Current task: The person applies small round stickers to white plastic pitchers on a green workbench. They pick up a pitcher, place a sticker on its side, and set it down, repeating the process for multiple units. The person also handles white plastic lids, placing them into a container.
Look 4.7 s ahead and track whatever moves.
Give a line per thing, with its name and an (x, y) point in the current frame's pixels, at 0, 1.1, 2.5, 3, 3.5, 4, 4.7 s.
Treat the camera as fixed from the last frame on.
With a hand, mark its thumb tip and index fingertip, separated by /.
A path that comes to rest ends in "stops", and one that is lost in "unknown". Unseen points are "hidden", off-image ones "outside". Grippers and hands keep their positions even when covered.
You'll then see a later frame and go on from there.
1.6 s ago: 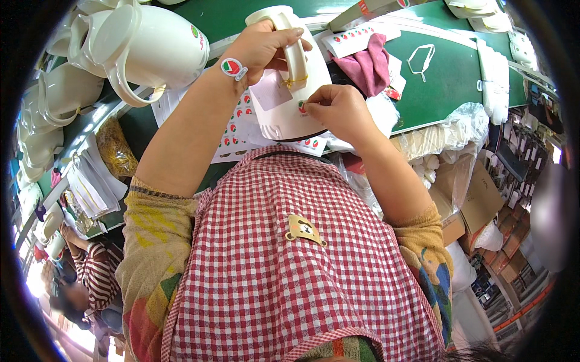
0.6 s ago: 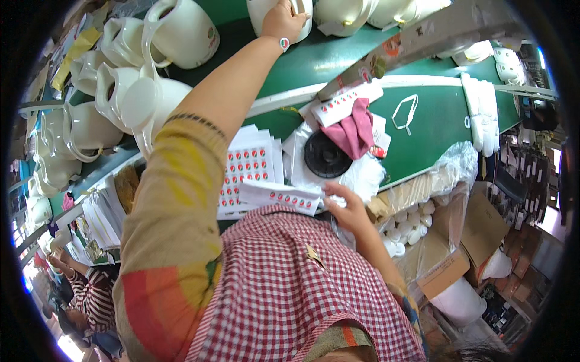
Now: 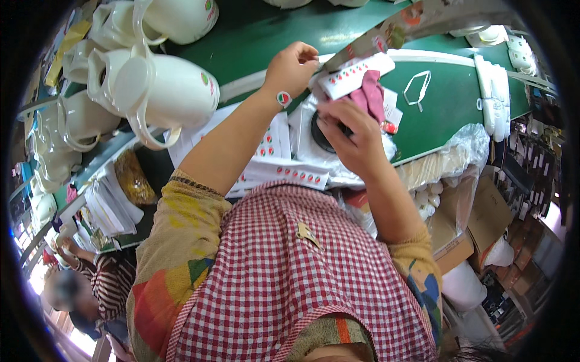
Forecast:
white plastic pitcher: (168, 92) (168, 92) (266, 140) (265, 140) (263, 139) (259, 96) outside
folded strip of stickers: (288, 174) (268, 196) (287, 196) (287, 196) (287, 196) (287, 196) (292, 179)
small round sticker: hidden hidden (291, 163) (290, 162) (289, 161) (274, 142) hidden
left hand: (316, 60)/(312, 51) (193, 143)/(187, 138) (277, 93)/(280, 88) (277, 93)/(280, 87) (279, 94)/(281, 87) (279, 85)/(279, 73) (344, 28)/(336, 22)
right hand: (323, 127)/(322, 110) (291, 178)/(292, 176) (293, 163)/(292, 157) (293, 157)/(293, 155) (292, 159)/(296, 146) (322, 163)/(334, 132) (332, 183)/(336, 166)

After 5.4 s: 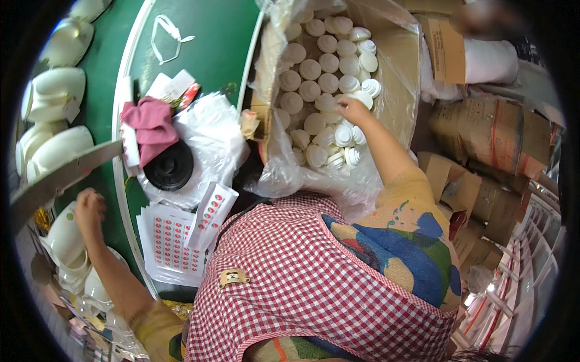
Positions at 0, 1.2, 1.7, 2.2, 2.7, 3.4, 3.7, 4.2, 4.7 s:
white plastic lid: hidden (269, 123) (304, 111) (252, 192) (231, 219) (219, 209) (208, 220) (198, 217) (201, 230)
white plastic lid: hidden hidden hidden hidden hidden hidden (310, 156) (307, 144) (292, 137)
left hand: (94, 193)/(95, 191) (277, 147)/(279, 128) (303, 125)/(317, 100) (249, 219)/(252, 162) (226, 243)/(224, 197) (217, 233)/(211, 191) (209, 238)/(202, 198) (196, 239)/(193, 199) (196, 252)/(190, 214)
right hand: (332, 110)/(335, 102) (289, 133)/(295, 128) (318, 110)/(314, 108) (337, 95)/(314, 98) (288, 159)/(284, 145) (286, 175)/(284, 157) (305, 157)/(306, 157) (306, 140)/(303, 150) (293, 131)/(284, 144)

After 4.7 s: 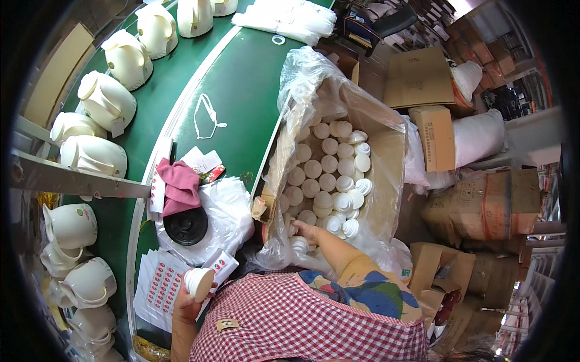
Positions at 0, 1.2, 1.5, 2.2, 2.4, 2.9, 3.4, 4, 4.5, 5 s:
white plastic pitcher: (89, 282) (89, 282) (89, 282) (89, 282) (88, 281) (90, 282) (97, 298) (105, 297) (104, 288) (103, 296)
white plastic lid: (199, 283) (71, 283) (70, 277) (76, 281) (76, 281) (77, 281) (75, 285) (84, 283) (82, 278) (81, 284)
white plastic lid: (291, 226) (41, 241) (42, 232) (45, 236) stops
white plastic lid: hidden (85, 278) (88, 266) (109, 219) (47, 270) (42, 270) (50, 307) stops
left hand: (193, 296)/(194, 267) (73, 290)/(60, 281) (76, 292)/(66, 277) (89, 311)/(79, 309) (106, 291)/(104, 290) (103, 299)/(105, 295) (106, 306)/(111, 307) (112, 311)/(114, 308) (110, 305)/(110, 299) (108, 308)/(110, 305)
right hand: (292, 221)/(284, 231) (51, 199)/(52, 222) (53, 226)/(49, 193) (129, 215)/(119, 192) (64, 249)/(56, 226) (40, 259)/(37, 241) (83, 295)/(65, 289) (95, 296)/(76, 283) (71, 284)/(65, 267) (88, 300)/(73, 287)

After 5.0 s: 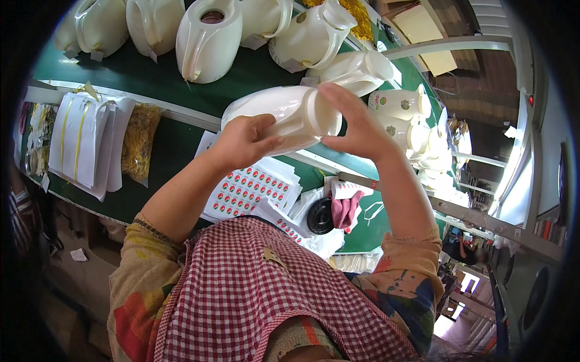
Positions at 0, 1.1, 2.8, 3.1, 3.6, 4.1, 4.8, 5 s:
white plastic pitcher: (279, 119) (278, 120) (261, 89) stops
white plastic pitcher: (353, 72) (353, 72) (346, 82) (346, 83) stops
white plastic lid: (326, 112) (325, 116) (278, 76) stops
white plastic lid: (380, 65) (380, 65) (378, 76) stops
left hand: (280, 142)/(273, 136) (290, 152)/(275, 149) (348, 103)/(345, 98) (350, 104)/(346, 98) stops
right hand: (319, 131)/(325, 89) (309, 120)/(311, 93) (377, 97)/(367, 63) (381, 99)/(367, 65) (374, 72)/(384, 58) (390, 73)/(390, 73) (370, 89)/(380, 67) (367, 91)/(374, 66)

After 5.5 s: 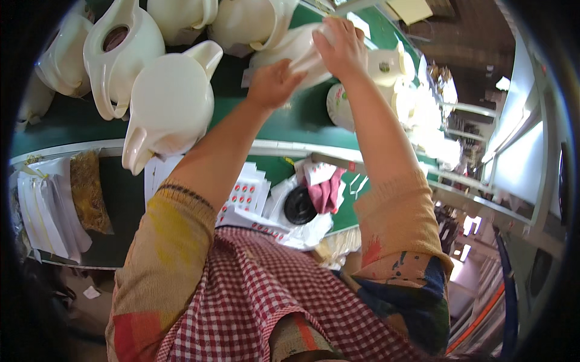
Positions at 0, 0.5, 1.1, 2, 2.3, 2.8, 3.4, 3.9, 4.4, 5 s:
white plastic pitcher: (299, 56) (293, 132) (302, 142) stops
white plastic pitcher: (252, 22) (252, 22) (255, 14) (249, 48) (249, 47) (254, 46) (256, 48) (256, 48) (262, 47) (265, 45)
white plastic lid: (337, 43) (341, 126) (335, 133) stops
white plastic lid: hidden hidden outside (276, 25) (275, 25) (281, 26) (281, 28) (282, 28) (290, 28) (297, 30)
left hand: (306, 75)/(294, 68) (306, 172)/(295, 162) (287, 39)/(278, 46) (277, 90)/(268, 97) (280, 89)/(271, 95) (282, 86)/(272, 94) (285, 87)/(275, 93) stops
right hand: (315, 36)/(325, 20) (313, 119)/(328, 94) outside (281, 47)/(264, 12) (280, 46)/(267, 10) (285, 42)/(277, 6) (289, 44)/(272, 9) (290, 49)/(269, 17) (292, 29)/(294, 5) (315, 17)/(324, 9)

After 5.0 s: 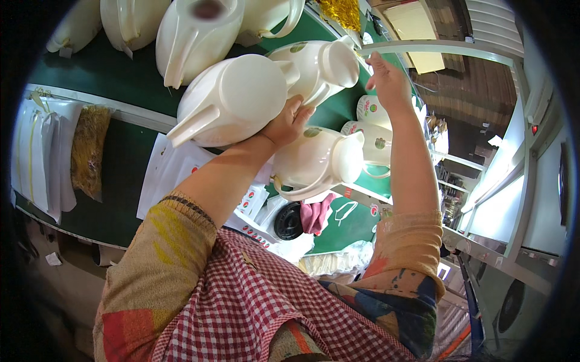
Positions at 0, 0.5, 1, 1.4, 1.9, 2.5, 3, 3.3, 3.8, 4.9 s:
white plastic pitcher: (313, 69) (313, 73) (329, 81) (331, 55) (335, 92) (368, 170) stops
white plastic lid: (342, 64) (342, 67) (339, 67) (334, 28) hidden hidden hidden hidden hidden hidden
folded strip of stickers: (254, 233) (254, 233) (254, 233) (254, 233) (258, 236) (248, 232) (257, 232) (260, 235) (265, 234) (270, 230)
small round sticker: hidden hidden hidden hidden (247, 227) (244, 227) (268, 242) (267, 246) hidden (223, 247)
left hand: (314, 108)/(304, 112) (313, 111)/(305, 114) (317, 110)/(308, 104) (326, 68)/(310, 59) (305, 64)/(296, 56) (230, 223)/(222, 205) (250, 232)/(249, 219) (255, 239)/(253, 223) (256, 227)/(252, 214) (264, 229)/(264, 220)
right hand: (358, 58)/(364, 52) (331, 88)/(339, 46) (353, 81)/(374, 66) (333, 234)/(335, 223) (268, 244)/(275, 233) (261, 231)/(260, 224) (261, 252)/(268, 247) (265, 252)/(268, 249) (279, 250)/(280, 247) (273, 246)/(278, 241)

